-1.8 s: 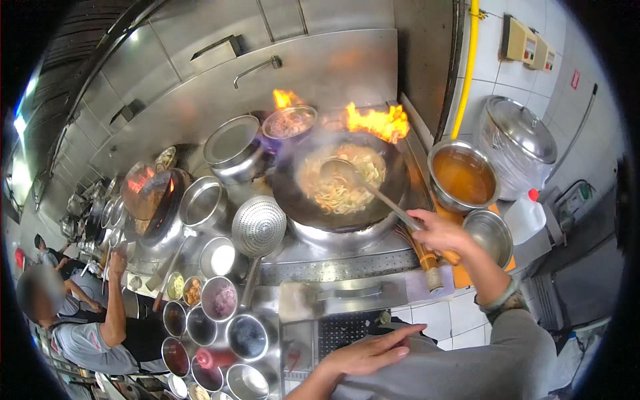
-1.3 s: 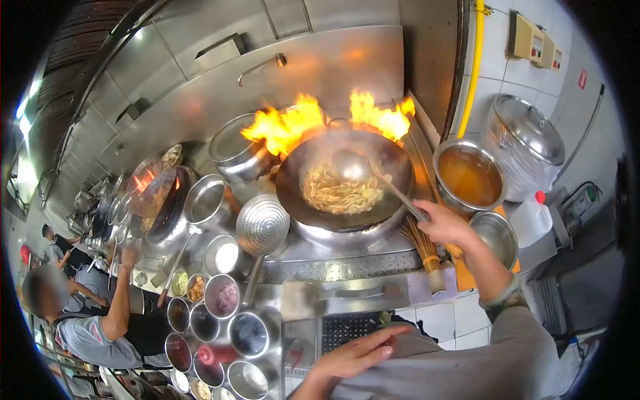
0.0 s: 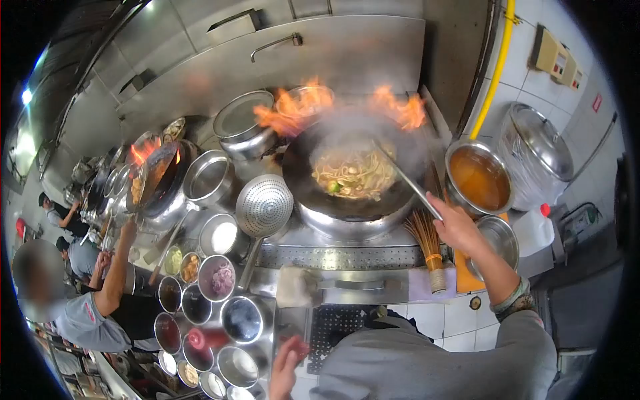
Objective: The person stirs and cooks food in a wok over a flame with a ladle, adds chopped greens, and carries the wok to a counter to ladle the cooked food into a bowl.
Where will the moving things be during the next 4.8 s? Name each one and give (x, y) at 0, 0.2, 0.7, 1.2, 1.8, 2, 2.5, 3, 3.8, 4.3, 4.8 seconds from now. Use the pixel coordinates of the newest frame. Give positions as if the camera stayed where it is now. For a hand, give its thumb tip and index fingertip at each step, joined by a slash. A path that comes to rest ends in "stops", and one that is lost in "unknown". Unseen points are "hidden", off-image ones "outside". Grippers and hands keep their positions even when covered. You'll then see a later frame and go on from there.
long steel ladle with wooden handle: (402, 175) (366, 164) (249, 254) (250, 254) (249, 253) (248, 250) (345, 188) (395, 191) (400, 182) stops
left hand: (295, 351)/(299, 338) (291, 353)/(293, 341) (286, 378)/(284, 367) (284, 377)/(280, 366) (287, 379)/(283, 367) (287, 373)/(284, 361) (294, 348)/(293, 337) (307, 334)/(307, 323) stops
right hand: (436, 225)/(431, 195) (407, 226)/(402, 194) (290, 276)/(278, 257) (289, 277)/(279, 256) (282, 273)/(274, 256) (283, 265)/(275, 256) (389, 231)/(378, 213) (423, 235)/(419, 214) (426, 225)/(422, 206) (416, 220)/(413, 198) (424, 223)/(423, 199)

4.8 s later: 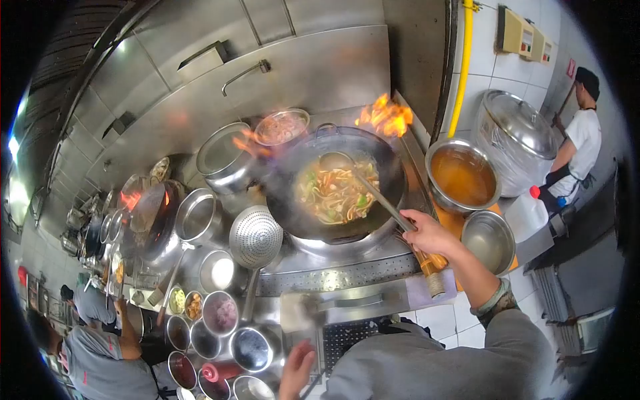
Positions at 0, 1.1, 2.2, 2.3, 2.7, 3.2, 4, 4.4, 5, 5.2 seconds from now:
long steel ladle with wooden handle: (378, 196) (247, 284) (311, 220) (340, 208) (366, 202) (383, 195) (383, 193) (383, 192) (380, 207) (383, 195)
left hand: (312, 354)/(308, 345) outside/(286, 393) (297, 373)/(294, 365) (299, 369)/(297, 361) (304, 360)/(302, 353) (304, 357)/(303, 349) (308, 357)/(307, 351) stops
right hand: (411, 233)/(407, 209) (290, 302)/(277, 286) (367, 258)/(355, 241) (382, 253)/(375, 231) (404, 241)/(400, 221) (413, 237)/(407, 217) (413, 237)/(408, 217) (412, 236)/(407, 216) (412, 240)/(405, 221) (411, 234)/(405, 218)

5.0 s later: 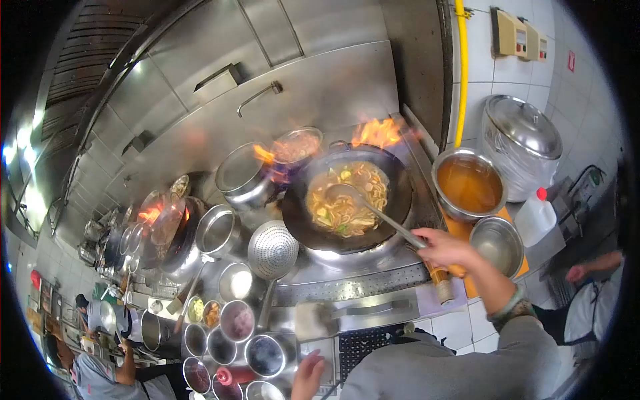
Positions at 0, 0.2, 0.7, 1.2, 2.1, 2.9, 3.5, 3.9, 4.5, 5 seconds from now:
long steel ladle with wooden handle: (386, 218) (389, 207) (393, 201) (384, 205) (331, 224) (258, 294) (350, 233) (380, 212) (384, 210) (376, 226)
left hand: (322, 363)/(320, 354) (323, 365)/(321, 356) (326, 361)/(321, 352) (328, 368)/(323, 359) (315, 385)/(308, 378) outside/(299, 397) (325, 331)/(317, 317) (370, 251)/(361, 251) (371, 262)/(362, 262) (369, 262)/(360, 262)
right hand: (418, 248)/(411, 230) (417, 242)/(411, 227) (415, 228)/(413, 205) (414, 245)/(411, 221) (378, 266)/(370, 240) (285, 311)/(280, 298) (387, 271)/(382, 249) (419, 242)/(411, 224) (417, 245)/(410, 225) (411, 261)/(408, 239)

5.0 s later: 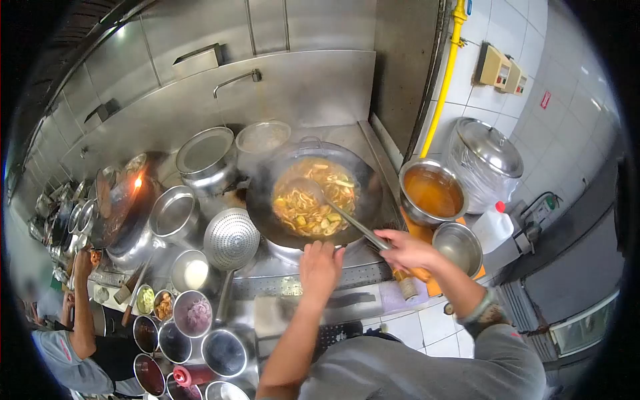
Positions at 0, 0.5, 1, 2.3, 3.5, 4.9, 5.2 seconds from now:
long steel ladle with wooden handle: (349, 218) (372, 217) (359, 205) (366, 214) (353, 188) (227, 270) (299, 209)
left hand: (342, 252)/(333, 252) (341, 253)/(332, 254) (343, 252)/(333, 252) (320, 305)/(314, 289) (290, 324)/(284, 313) (259, 348)/(252, 341) (273, 334)/(267, 325)
right hand: (384, 254)/(379, 233) (399, 252)/(392, 233) (390, 246)/(383, 227) (416, 264)/(406, 239) (386, 229)/(380, 207) (276, 288)/(266, 278) (345, 254)/(336, 234)

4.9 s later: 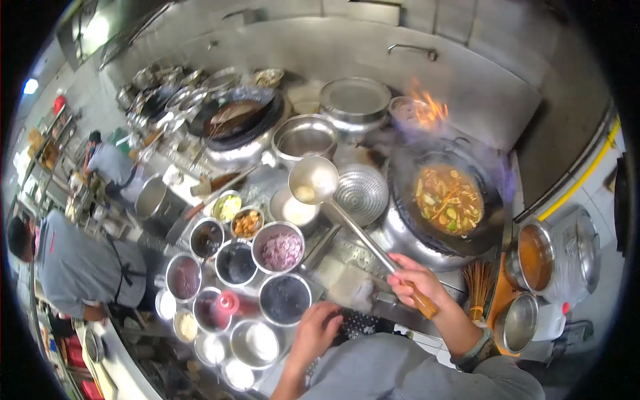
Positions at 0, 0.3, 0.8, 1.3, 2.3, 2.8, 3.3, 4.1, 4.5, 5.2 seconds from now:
long steel ladle with wooden handle: (356, 229) (455, 212) (482, 230) (500, 241) (489, 254) (500, 248) (485, 232) (481, 225) (478, 225) (493, 224)
left hand: (341, 319)/(337, 308) (363, 313)/(362, 302) (408, 296)/(411, 283) (458, 272)/(451, 267) (454, 272)/(449, 269) (455, 268)/(451, 264) (457, 259)/(452, 256) stops
right hand: (398, 273)/(388, 257) (471, 276)/(470, 253) (493, 283)/(493, 263) (504, 289)/(507, 266) (498, 302)/(500, 279) (501, 296)/(505, 274) (487, 277)/(492, 256) (480, 264)/(484, 247) (483, 272)/(487, 252) (494, 273)/(497, 254)

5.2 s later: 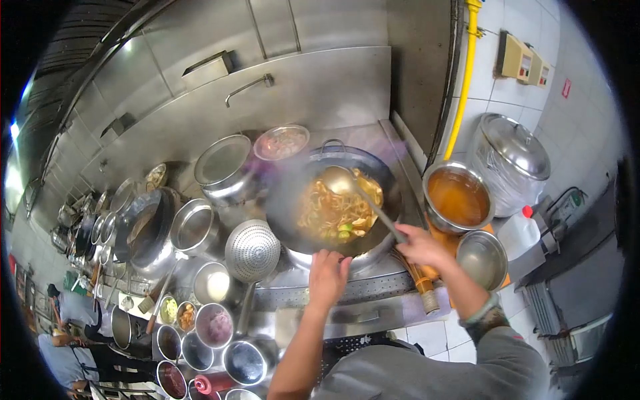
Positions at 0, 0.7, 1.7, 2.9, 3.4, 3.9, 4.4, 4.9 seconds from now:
long steel ladle with wooden handle: (375, 207) (384, 209) (401, 221) (363, 220) (380, 216) (365, 220) (383, 234) (387, 215)
left hand: (350, 261)/(343, 259) (347, 290)/(336, 270) (300, 342)/(295, 328) (307, 338)/(302, 326) (359, 264)/(351, 259) (359, 270)/(352, 270) (354, 272)/(347, 272) (351, 268)/(343, 267)
right hand: (404, 250)/(400, 229) (412, 255)/(410, 236) (424, 276)/(425, 253) (395, 266)/(392, 244) (415, 258)/(409, 235) (405, 264)/(400, 242) (422, 272)/(414, 250) (420, 261)/(414, 239)

